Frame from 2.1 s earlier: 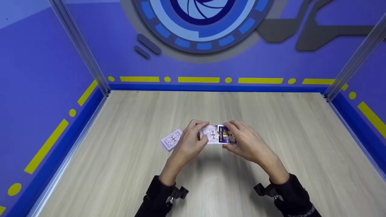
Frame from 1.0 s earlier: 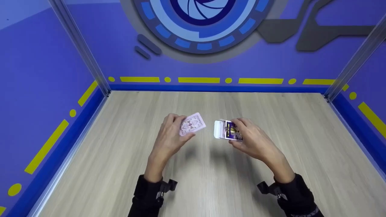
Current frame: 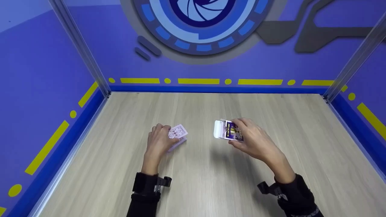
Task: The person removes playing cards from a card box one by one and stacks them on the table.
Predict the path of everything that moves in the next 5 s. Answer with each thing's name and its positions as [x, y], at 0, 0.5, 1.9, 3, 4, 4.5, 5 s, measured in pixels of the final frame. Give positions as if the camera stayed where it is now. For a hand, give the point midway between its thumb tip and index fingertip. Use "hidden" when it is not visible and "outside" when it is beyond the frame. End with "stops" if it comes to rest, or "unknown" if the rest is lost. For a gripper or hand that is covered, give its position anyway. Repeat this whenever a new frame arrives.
purple card box: [232, 130] [232, 130] [231, 130] [225, 137] [228, 134] [228, 136] [231, 131]
pink-backed playing card: [176, 133] [176, 134] [175, 139] stops
left hand: [177, 137] [176, 137] [177, 136] [215, 141] [204, 130] [213, 139] [201, 133]
right hand: [233, 135] [233, 135] [232, 134] [225, 140] [227, 138] [226, 139] [231, 136]

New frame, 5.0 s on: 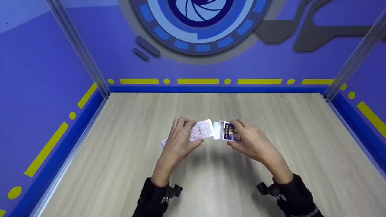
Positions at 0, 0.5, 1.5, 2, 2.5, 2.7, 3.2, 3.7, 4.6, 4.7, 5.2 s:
purple card box: [230, 131] [233, 129] [234, 128] [233, 129] [233, 129] [233, 129] [233, 130] [233, 130] [225, 137] stops
pink-backed playing card: [200, 130] [180, 123] [175, 136] [174, 138] [176, 139] [176, 139] [176, 139] [175, 139] stops
left hand: [201, 133] [181, 127] [176, 141] [176, 144] [177, 146] [177, 146] [177, 143] [193, 126] [216, 137] stops
right hand: [231, 136] [234, 133] [234, 133] [234, 133] [234, 133] [234, 133] [234, 134] [234, 134] [225, 140] stops

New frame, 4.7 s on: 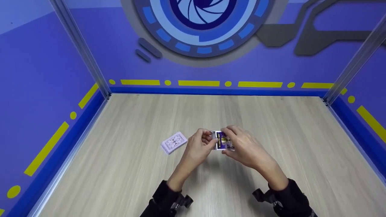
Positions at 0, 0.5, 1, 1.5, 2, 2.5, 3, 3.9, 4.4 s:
purple card box: [225, 140] [225, 141] [224, 141] [226, 139] [227, 139] [228, 138] [231, 134] stops
pink-backed playing card: hidden hidden [212, 140] [210, 139] [209, 140] [208, 138] [191, 127] [178, 130] [178, 137]
left hand: [216, 140] [215, 141] [213, 141] [208, 137] [212, 144] [210, 142] [191, 130] [178, 134] [178, 141]
right hand: [224, 143] [224, 145] [223, 145] [225, 143] [225, 142] [226, 142] [232, 138] stops

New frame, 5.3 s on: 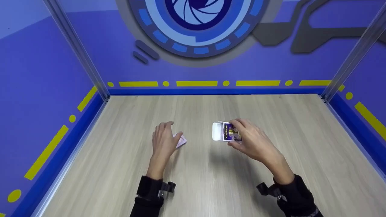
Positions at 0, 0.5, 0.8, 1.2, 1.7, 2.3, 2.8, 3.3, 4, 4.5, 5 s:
purple card box: [230, 131] [226, 134] [225, 136] [223, 138] [222, 139] [224, 137] [225, 138] [226, 136] stops
pink-backed playing card: hidden hidden hidden hidden [210, 140] [206, 137] [207, 139] [204, 137] [180, 124] [177, 128] [175, 134]
left hand: [180, 130] [212, 136] [213, 137] [214, 137] [212, 139] [204, 133] [212, 143] [204, 139] [180, 127] [178, 132] [176, 137]
right hand: [231, 136] [227, 137] [225, 139] [223, 141] [222, 142] [223, 141] [224, 141] [225, 139] [227, 138] stops

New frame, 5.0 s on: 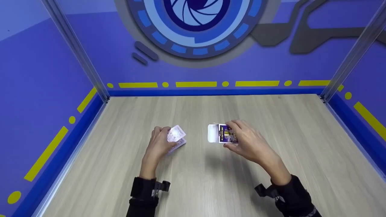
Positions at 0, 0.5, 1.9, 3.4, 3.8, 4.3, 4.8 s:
purple card box: [227, 133] [226, 134] [226, 134] [220, 141] stops
pink-backed playing card: [175, 134] [174, 139] hidden [173, 142] stops
left hand: [176, 138] [177, 143] [195, 131] [211, 143] [208, 139] [208, 139] [209, 143]
right hand: [227, 137] [227, 138] [226, 138] [220, 144] stops

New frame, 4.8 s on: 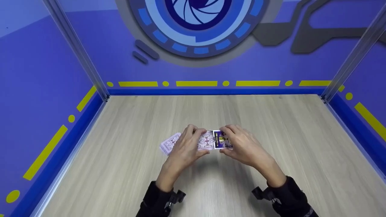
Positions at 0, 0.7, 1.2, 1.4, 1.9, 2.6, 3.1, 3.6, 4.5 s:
purple card box: [223, 139] [226, 135] stops
pink-backed playing card: [204, 140] [195, 132] [180, 126] [177, 126] [175, 131] [175, 138] [175, 140] [176, 141] [170, 144]
left hand: [210, 143] [197, 136] [182, 131] [179, 131] [177, 135] [176, 142] [177, 145] [177, 146] [203, 132]
right hand: [223, 142] [227, 139] stops

